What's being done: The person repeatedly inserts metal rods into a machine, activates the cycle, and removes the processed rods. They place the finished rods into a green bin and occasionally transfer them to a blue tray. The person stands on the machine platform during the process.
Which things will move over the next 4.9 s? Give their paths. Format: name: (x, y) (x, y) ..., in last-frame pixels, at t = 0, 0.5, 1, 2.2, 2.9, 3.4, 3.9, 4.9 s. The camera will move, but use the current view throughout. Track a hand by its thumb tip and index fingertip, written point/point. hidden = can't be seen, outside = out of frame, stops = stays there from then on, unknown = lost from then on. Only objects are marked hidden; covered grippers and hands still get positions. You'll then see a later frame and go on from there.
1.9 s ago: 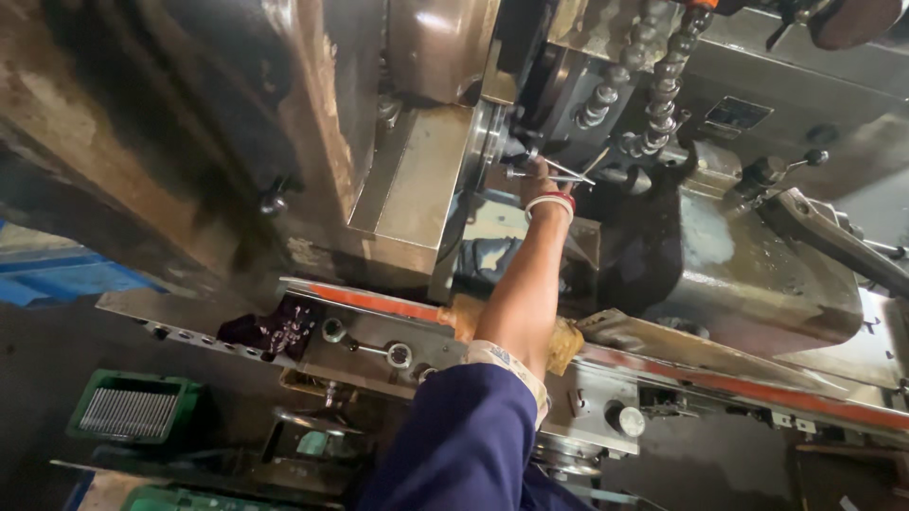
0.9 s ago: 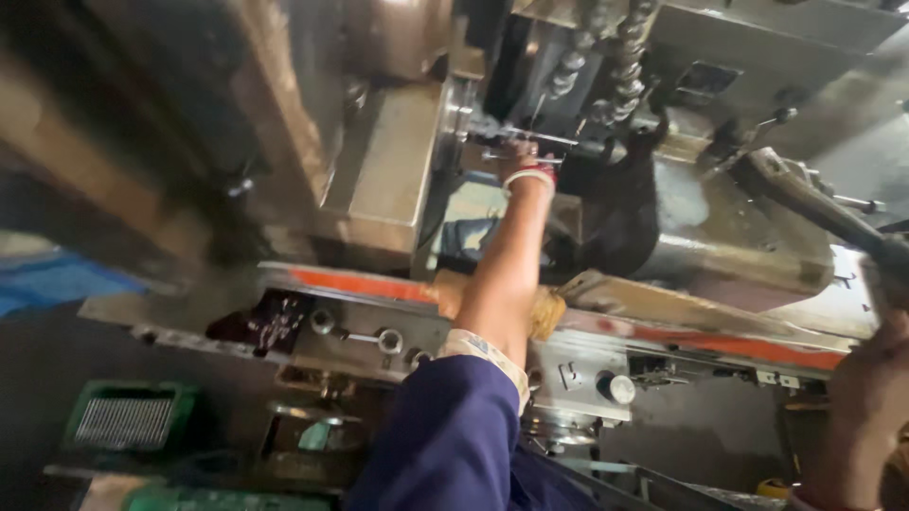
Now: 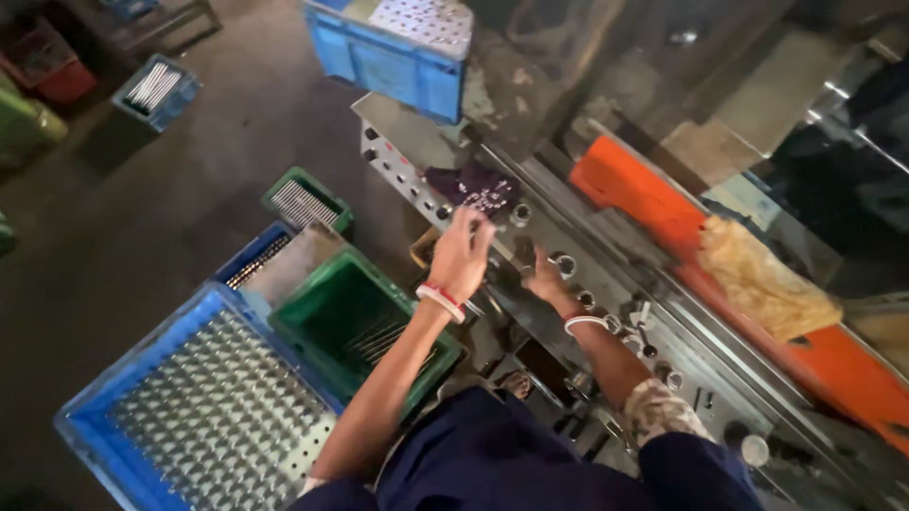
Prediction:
steel rod: (474, 244) (423, 309) (427, 330) (312, 451) hidden hidden hidden hidden
steel rod: hidden hidden hidden hidden (414, 391) (421, 369) (443, 354) (451, 354)
small metal driving clamp: (474, 224) (424, 282) (425, 290) hidden (321, 456) (382, 352) (429, 327) (433, 340)
small hex key: hidden (454, 278) (450, 301) hidden hidden hidden hidden (487, 324)
small control lever with black knob: (544, 260) (576, 261) stops
left hand: (489, 225)/(482, 224) (434, 265)/(437, 283) (441, 277)/(442, 299) (326, 442)/(318, 448) (332, 448)/(325, 459) (372, 343)/(382, 353) (424, 316)/(437, 319) (450, 332)/(447, 357)
right hand: (521, 276)/(535, 240) (461, 289)/(459, 305) (461, 300)/(457, 315) (466, 380)/(460, 378) (406, 408)/(401, 394) (441, 383)/(453, 381) (460, 386)/(468, 379) (468, 384)/(468, 373)

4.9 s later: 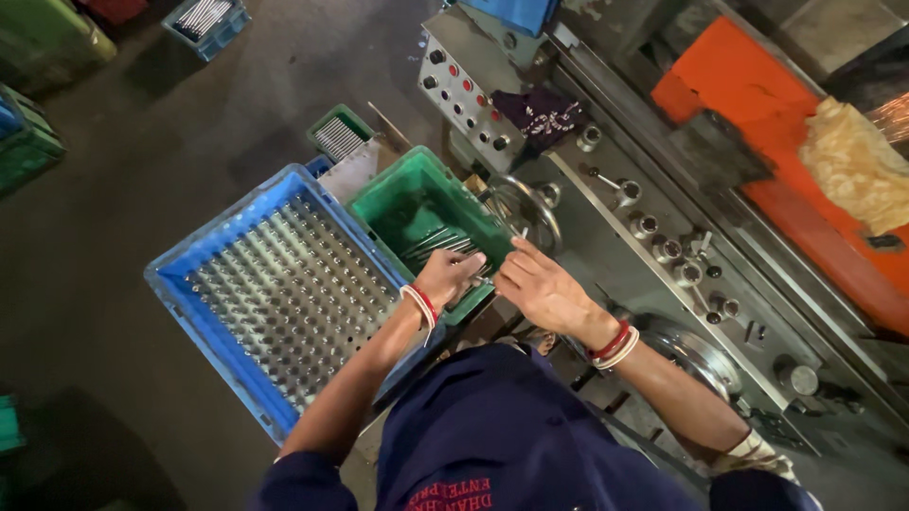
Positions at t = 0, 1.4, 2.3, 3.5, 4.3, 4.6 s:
steel rod: (480, 275) (458, 286) (560, 186) (881, 152) (907, 145) (897, 145)
small metal driving clamp: (463, 261) (445, 254) (571, 141) hidden hidden hidden
small hex key: (521, 236) (630, 383) outside hidden hidden hidden
left hand: (481, 254)/(477, 279) (443, 243)/(448, 243) (582, 173)/(599, 133) outside outside outside
right hand: (501, 293)/(501, 283) (630, 388)/(629, 416) outside outside outside outside

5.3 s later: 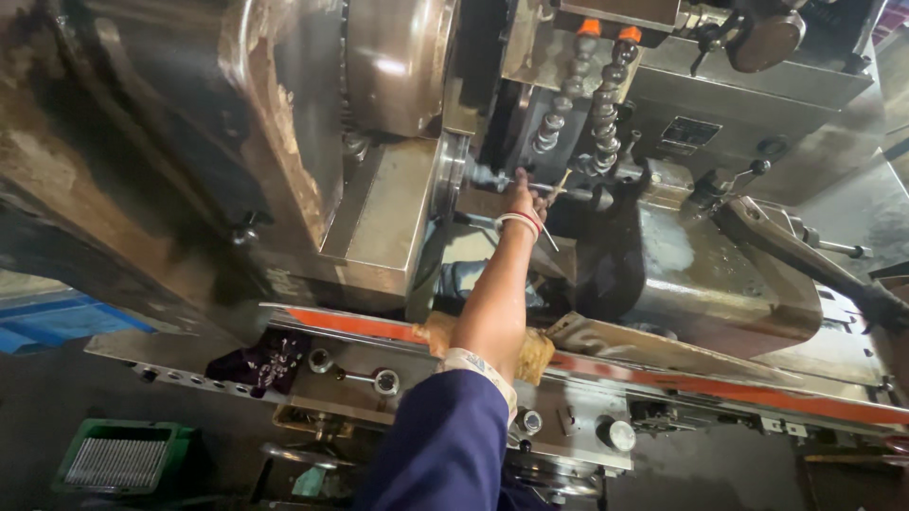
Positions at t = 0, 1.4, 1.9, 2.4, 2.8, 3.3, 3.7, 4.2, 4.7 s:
steel rod: (540, 187) (516, 202) (515, 193) (522, 190) (540, 219) (246, 406) outside outside outside
steel rod: (543, 227) (525, 215) (534, 183) (541, 182) (506, 196) (506, 196) (506, 196) (506, 196) hidden
small metal driving clamp: (503, 179) (494, 197) (487, 195) (488, 192) (522, 184) (251, 376) (203, 500) outside outside
small hex key: hidden hidden hidden hidden hidden hidden hidden (266, 500) outside
long dark tailstock lever: (810, 260) hidden (800, 238) (800, 248) (743, 237) (743, 237) (743, 237) (743, 237) hidden
small control lever with black knob: (362, 378) (362, 378) (362, 378) (362, 378) (362, 378) (346, 378) (340, 414) stops
left hand: (517, 168)/(531, 178) (512, 185)/(517, 191) (507, 180)/(505, 177) (507, 177)/(507, 174) (544, 191)/(542, 178) (272, 374)/(264, 366) (213, 479)/(224, 486) (239, 482)/(250, 503) outside

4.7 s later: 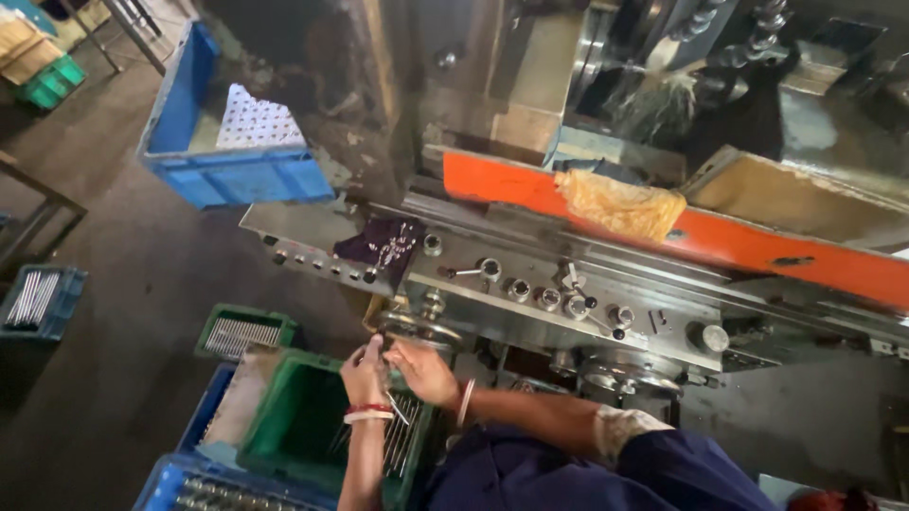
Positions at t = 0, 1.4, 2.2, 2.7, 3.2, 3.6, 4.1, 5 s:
steel rod: (389, 399) outside hidden hidden hidden hidden hidden hidden
steel rod: hidden (420, 451) (420, 415) (437, 403) (452, 393) (450, 390) (445, 399) (448, 424)
small metal driving clamp: (364, 358) hidden (378, 407) (419, 384) (437, 392) (436, 388) (433, 393) (429, 404)
small hex key: (388, 349) hidden hidden hidden (481, 400) (501, 356) (492, 363) (459, 434)
left hand: (376, 337)/(377, 357) outside (365, 389)/(381, 401) (409, 368)/(422, 371) (462, 375)/(448, 386) (458, 373)/(453, 400) (456, 383)/(451, 404) (454, 384)/(449, 406)
right hand: (396, 354)/(398, 360) (431, 443)/(429, 436) (440, 430)/(447, 419) (450, 431)/(459, 410) (493, 408)/(492, 411) (495, 418)/(484, 405) (491, 422)/(479, 412) (456, 443)/(495, 448)

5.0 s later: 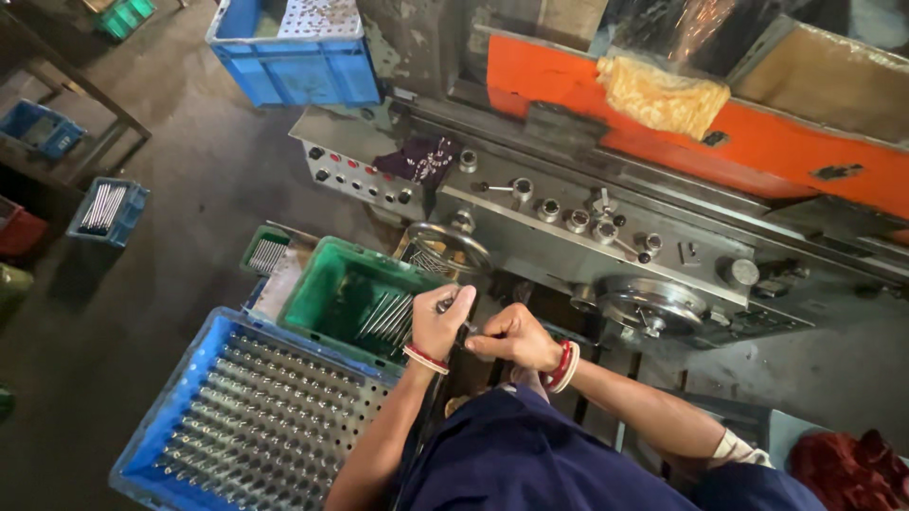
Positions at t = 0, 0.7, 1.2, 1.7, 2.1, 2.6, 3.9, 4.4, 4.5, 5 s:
steel rod: hidden hidden hidden hidden outside outside outside (701, 33) (696, 30) (700, 18)
steel rod: (463, 324) (390, 352) (483, 128) outside (718, 33) (733, 30) (734, 14) (730, 27) (728, 25) outside
small metal driving clamp: hidden hidden hidden hidden hidden outside outside (673, 4) (670, 8) (659, 24)
small metal driving clamp: (446, 304) (371, 330) (480, 88) outside hidden hidden hidden hidden hidden outside
small hex key: (473, 332) (708, 287) (878, 254) hidden hidden hidden hidden hidden hidden hidden
left hand: (470, 287)/(465, 308) (358, 309)/(363, 309) (470, 83)/(478, 86) outside outside outside outside (701, 13)/(711, 13) (698, 17)/(710, 15) outside/(690, 4)
right hand: (469, 339)/(507, 348) (601, 375)/(606, 376) (878, 245)/(884, 241) outside outside outside outside outside unknown

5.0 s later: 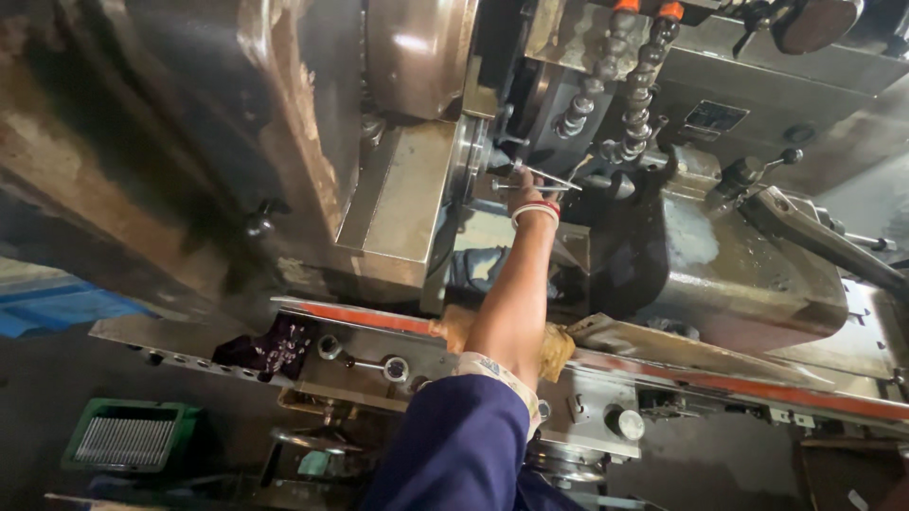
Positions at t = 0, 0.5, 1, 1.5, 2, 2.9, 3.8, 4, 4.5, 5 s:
steel rod: (533, 187) (538, 189) (570, 206) (328, 358) outside outside outside (601, 499) (602, 490) (632, 490)
small metal driving clamp: (498, 186) (501, 186) (538, 178) (334, 335) (211, 499) outside (571, 468) (608, 464) (629, 455) (606, 438)
small hex key: hidden hidden hidden hidden hidden outside (616, 509) (651, 497) (667, 475) hidden
long dark tailstock lever: (838, 244) (837, 264) (847, 219) stops
small control lever with black knob: (369, 365) (369, 365) (369, 365) (384, 393) (369, 358) (373, 345) stops
left hand: (522, 168)/(522, 171) (525, 169)/(522, 168) (560, 178)/(562, 169) (361, 348)/(336, 332) (217, 487)/(226, 493) outside (597, 470)/(594, 481) (629, 453)/(623, 459) (663, 462)/(654, 468) (615, 423)/(612, 432)
right hand: (901, 336)/(891, 328) (908, 352)/(897, 342) (766, 421)/(762, 410) (387, 422)/(375, 400) (345, 411)/(333, 387) outside outside (665, 499)/(651, 494) (671, 495)/(676, 491) (644, 508)/(638, 494)

